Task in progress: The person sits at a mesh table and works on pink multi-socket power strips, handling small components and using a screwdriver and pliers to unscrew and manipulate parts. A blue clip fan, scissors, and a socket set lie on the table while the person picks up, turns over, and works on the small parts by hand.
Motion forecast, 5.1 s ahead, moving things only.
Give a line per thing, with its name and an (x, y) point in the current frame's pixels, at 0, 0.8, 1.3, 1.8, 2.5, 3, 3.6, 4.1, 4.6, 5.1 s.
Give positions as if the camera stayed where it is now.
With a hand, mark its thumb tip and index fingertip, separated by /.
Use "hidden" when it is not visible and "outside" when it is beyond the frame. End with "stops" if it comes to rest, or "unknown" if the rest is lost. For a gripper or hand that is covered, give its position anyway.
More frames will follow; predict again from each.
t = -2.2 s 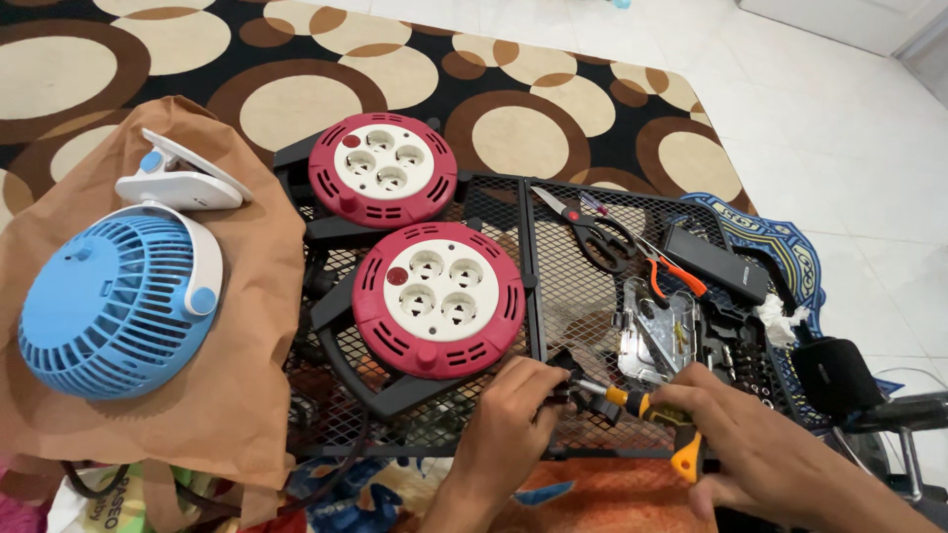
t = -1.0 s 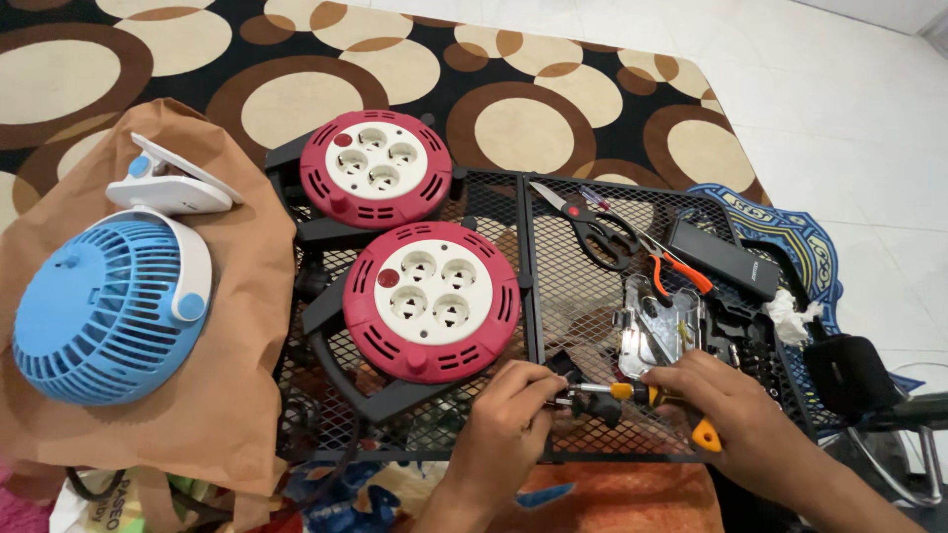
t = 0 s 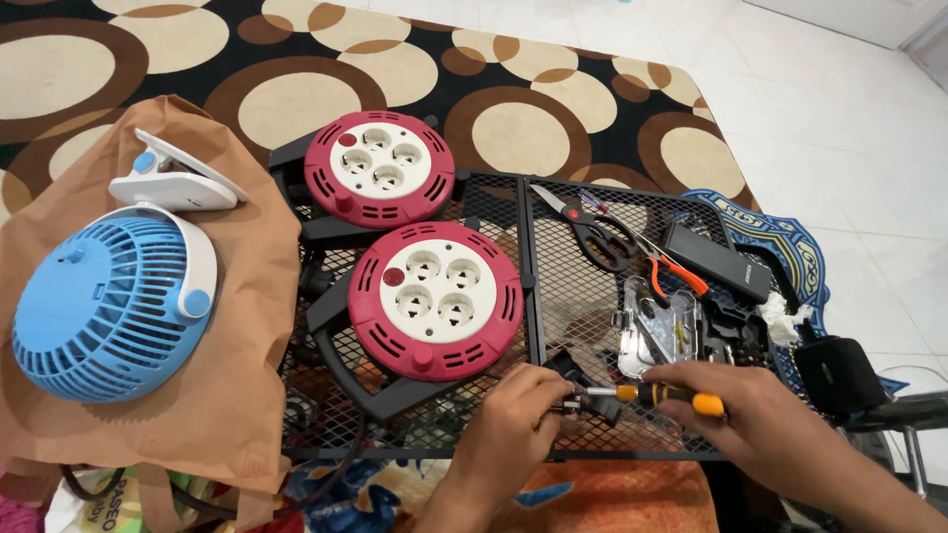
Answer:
yellow and black T-handle screwdriver: (656, 394) (649, 385) (661, 390) (657, 391) (642, 406) (646, 356) (631, 358) (654, 342) (627, 337) (645, 337)
small black electrical plug: (569, 398) (563, 388) (570, 390) (564, 382) (560, 392) (564, 372) (554, 370) (532, 375) (525, 379) (537, 384)
left hand: (559, 414)/(567, 387) (542, 404)/(558, 372) (549, 406)/(570, 378) (543, 400)/(561, 370) (536, 401)/(557, 379) (547, 389)/(560, 360) (538, 389)/(553, 360) (532, 389)/(535, 347) (528, 394)/(525, 358) (525, 400)/(537, 362)
right hand: (663, 407)/(651, 380) (667, 392)/(664, 356) (673, 390)/(675, 365) (667, 433)/(668, 358) (664, 436)/(666, 437) (657, 367)/(655, 347) (640, 346)/(649, 366) (656, 376)/(652, 354) (612, 382)/(614, 349) (567, 407)/(568, 368)

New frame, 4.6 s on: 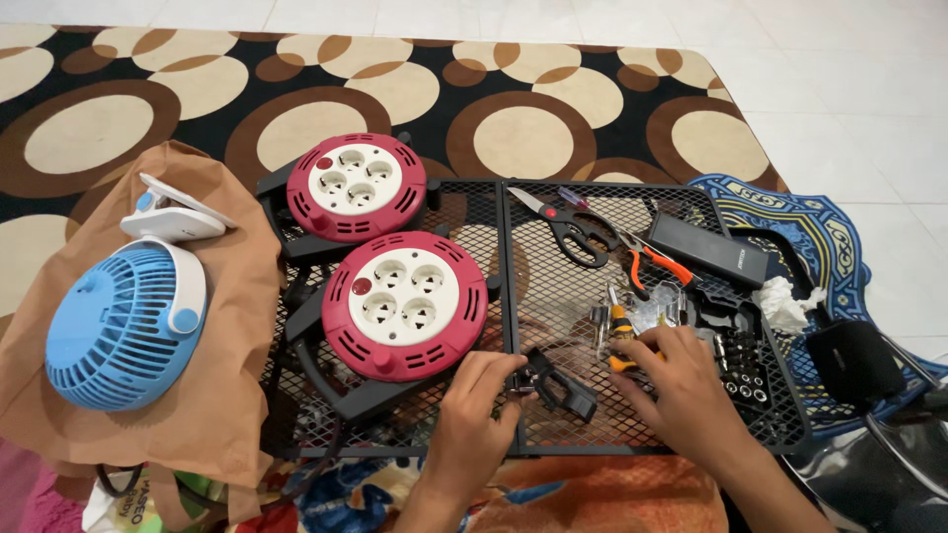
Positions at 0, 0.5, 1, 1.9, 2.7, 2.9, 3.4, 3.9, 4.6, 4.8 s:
yellow and black T-handle screwdriver: (624, 335) (633, 333) (633, 333) (633, 333) (650, 328) (705, 321) (674, 352) (644, 367) (657, 370) (657, 370)
small black electrical plug: (520, 381) (532, 386) (543, 387) (545, 387) (556, 386) stops
left hand: (525, 395)/(518, 360) (521, 401)/(527, 364) (529, 400)/(538, 366) (529, 407)/(542, 371) (542, 402)/(551, 373) (548, 403)/(555, 375) (549, 405)/(557, 373) (547, 404)/(551, 371) (548, 403)/(555, 372) (549, 402)/(558, 373)
right hand: (617, 380)/(617, 347) (565, 407)/(562, 369) (564, 401)/(561, 372) (608, 393)/(618, 355) (685, 370)/(650, 340) (757, 328)/(732, 311) (707, 348)/(694, 340) (672, 367)/(661, 362) (689, 372)/(682, 362) (694, 372)/(685, 361)

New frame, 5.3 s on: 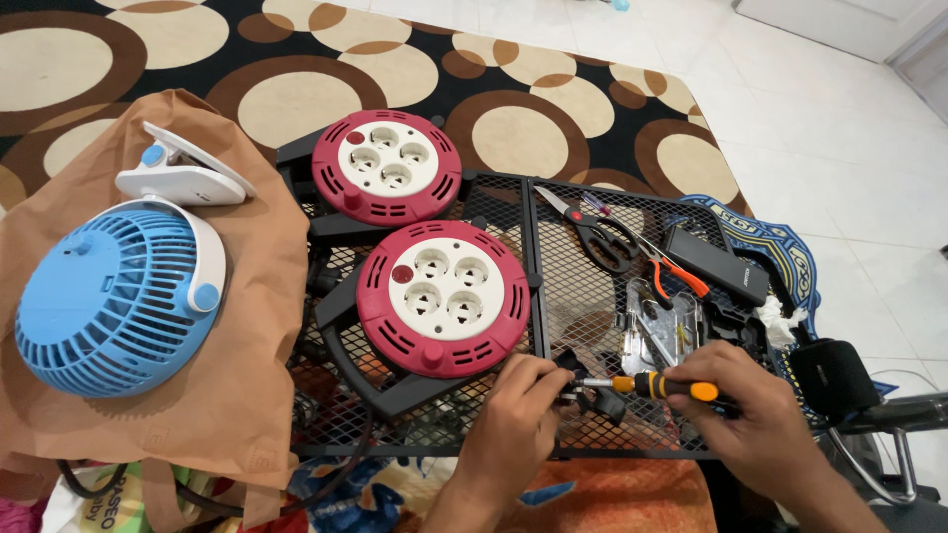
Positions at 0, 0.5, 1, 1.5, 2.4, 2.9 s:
yellow and black T-handle screwdriver: (656, 385) (649, 378) (708, 345) (647, 330) (638, 351) (638, 351)
small black electrical plug: (567, 389) (561, 389) (557, 383) (547, 383) (527, 391) (533, 391)
left hand: (547, 408)/(566, 375) (543, 401)/(559, 372) (542, 396)/(555, 367) (547, 393)/(548, 362) (534, 405)/(526, 373) (542, 406)/(532, 374)
right hand: (673, 403)/(677, 377) (651, 372)/(659, 391) (705, 348)/(694, 359) (633, 375)/(632, 338) unknown

